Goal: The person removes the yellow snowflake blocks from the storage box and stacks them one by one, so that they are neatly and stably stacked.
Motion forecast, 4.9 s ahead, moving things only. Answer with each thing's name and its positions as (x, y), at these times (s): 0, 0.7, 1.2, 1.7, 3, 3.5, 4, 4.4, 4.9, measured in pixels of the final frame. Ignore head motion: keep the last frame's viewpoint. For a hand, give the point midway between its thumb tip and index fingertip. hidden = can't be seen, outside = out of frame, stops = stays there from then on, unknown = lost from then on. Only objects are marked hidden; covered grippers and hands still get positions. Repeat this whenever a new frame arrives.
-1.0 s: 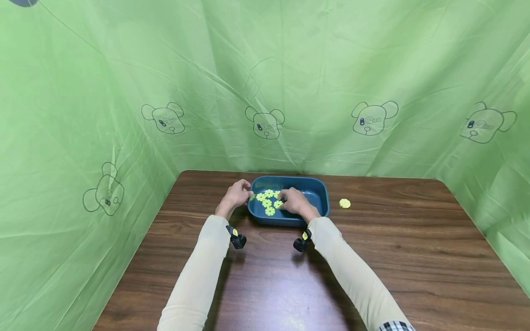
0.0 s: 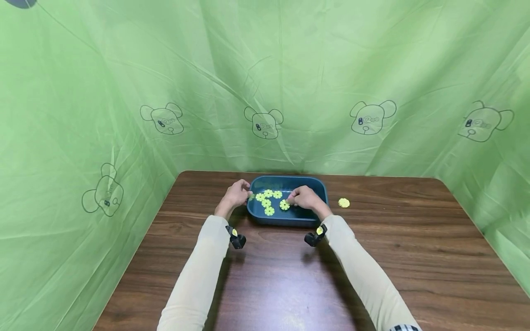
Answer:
yellow snowflake block: (284, 205) (290, 198) (299, 191) (310, 191) (337, 193) (345, 199) stops
right hand: (286, 203) (293, 195) (303, 189) (315, 189) (343, 192) (351, 198) stops

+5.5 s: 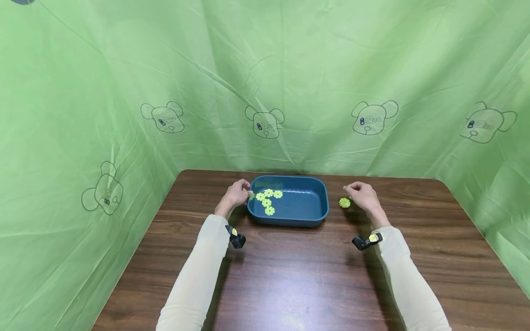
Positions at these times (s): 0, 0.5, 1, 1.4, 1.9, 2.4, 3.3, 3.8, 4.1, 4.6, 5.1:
yellow snowflake block: (270, 211) (270, 211) (270, 211) (270, 211) (270, 211) (270, 211) (271, 210) (277, 205) (281, 202) (291, 196) (300, 193)
right hand: (346, 189) (331, 183) (312, 182) (296, 191) (279, 198) (271, 203) (275, 210) (279, 203) (283, 200) (293, 195) (304, 191)

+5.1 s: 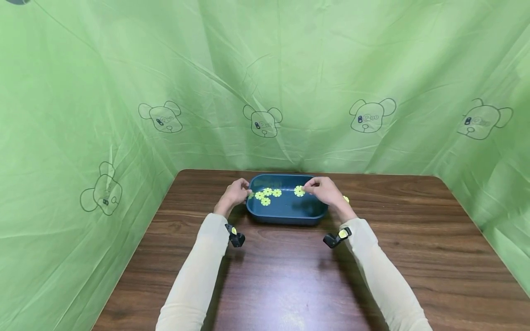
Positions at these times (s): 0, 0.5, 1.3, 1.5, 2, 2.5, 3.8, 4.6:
yellow snowflake block: (299, 191) (312, 189) (333, 189) (338, 191) (344, 198) stops
right hand: (303, 189) (316, 187) (339, 188) (344, 190) (349, 198) (350, 199) (342, 184) (311, 181)

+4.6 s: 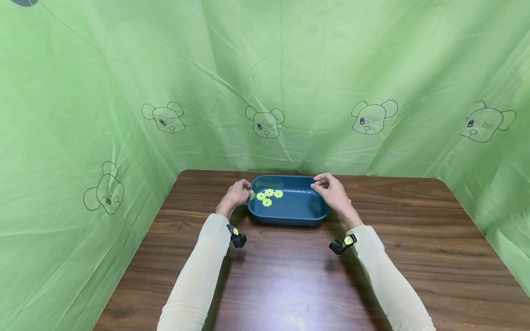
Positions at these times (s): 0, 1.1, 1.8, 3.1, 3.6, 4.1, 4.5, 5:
yellow snowflake block: (278, 194) (278, 194) (278, 194) (283, 198) (285, 196) (291, 190) (301, 185) (314, 183)
right hand: (313, 182) (286, 192) (280, 194) (286, 198) (289, 195) (295, 190) (306, 185) (318, 183)

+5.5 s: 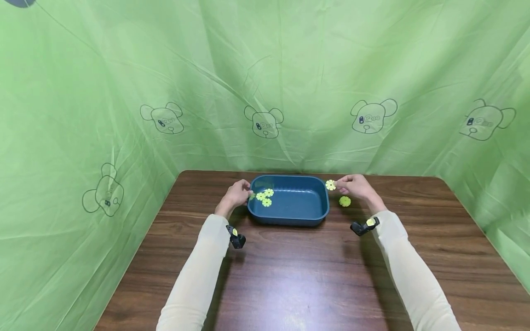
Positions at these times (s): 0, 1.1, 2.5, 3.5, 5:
yellow snowflake block: (330, 185) (345, 198) stops
right hand: (336, 186) (352, 200) (350, 188) (314, 179) (270, 202)

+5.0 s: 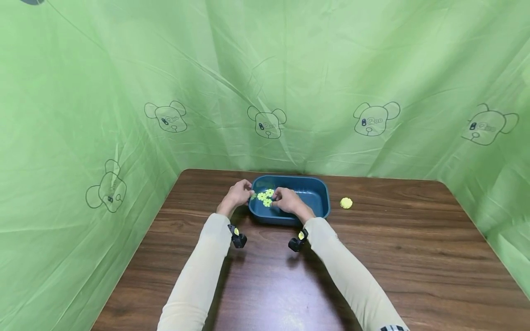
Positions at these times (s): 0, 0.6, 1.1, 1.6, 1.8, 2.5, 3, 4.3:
yellow snowflake block: (267, 202) (268, 203) (271, 206) (275, 203) (277, 201) (288, 196) (300, 190) (336, 193)
right hand: (271, 202) (267, 204) (274, 206) (278, 204) (281, 202) (292, 196) (305, 190) (342, 194)

